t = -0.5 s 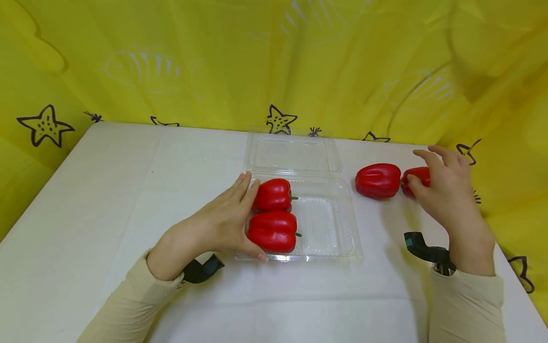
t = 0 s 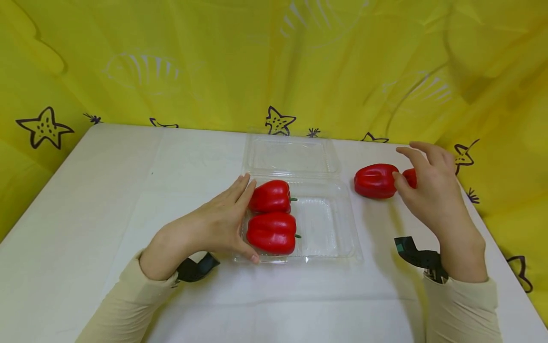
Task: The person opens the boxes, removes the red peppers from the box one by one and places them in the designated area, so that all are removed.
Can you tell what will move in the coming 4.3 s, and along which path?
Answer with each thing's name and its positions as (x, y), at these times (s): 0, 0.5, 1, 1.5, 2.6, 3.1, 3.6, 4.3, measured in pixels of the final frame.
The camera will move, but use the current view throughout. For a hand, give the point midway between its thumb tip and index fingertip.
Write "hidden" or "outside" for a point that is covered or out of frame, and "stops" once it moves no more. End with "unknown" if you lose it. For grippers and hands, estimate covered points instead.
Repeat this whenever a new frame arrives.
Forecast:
red bell pepper: (271, 233) (271, 233) (271, 233) (271, 233) (273, 232) (277, 233) (281, 234) (291, 232)
right hand: (403, 163) (373, 170) (337, 185) (288, 221) (273, 236) (275, 236) (278, 236) (285, 232)

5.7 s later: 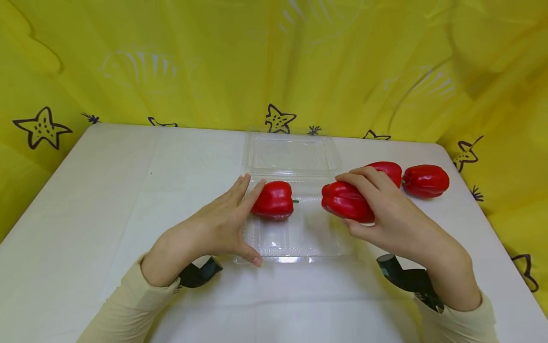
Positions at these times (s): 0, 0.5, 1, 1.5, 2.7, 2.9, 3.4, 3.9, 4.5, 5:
red bell pepper: (349, 202) (376, 197) (386, 203) (389, 213) stops
right hand: (346, 203) (370, 199) (378, 204) (379, 216) (377, 215) (375, 207) (347, 195) (307, 198) (277, 213) (282, 213)

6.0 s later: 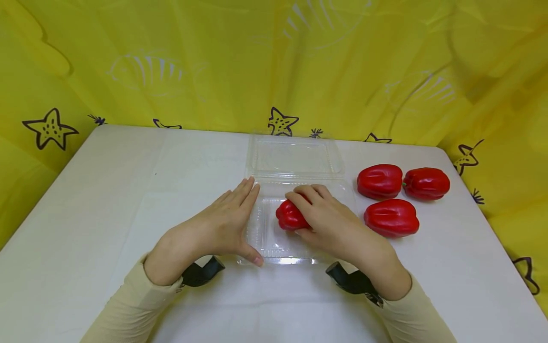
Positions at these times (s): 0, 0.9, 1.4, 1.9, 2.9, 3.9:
red bell pepper: (298, 214) (339, 193) (368, 190) (392, 187) (436, 195) (438, 211)
right hand: (295, 216) (338, 193) (366, 190) (393, 188) (440, 197) (432, 214)

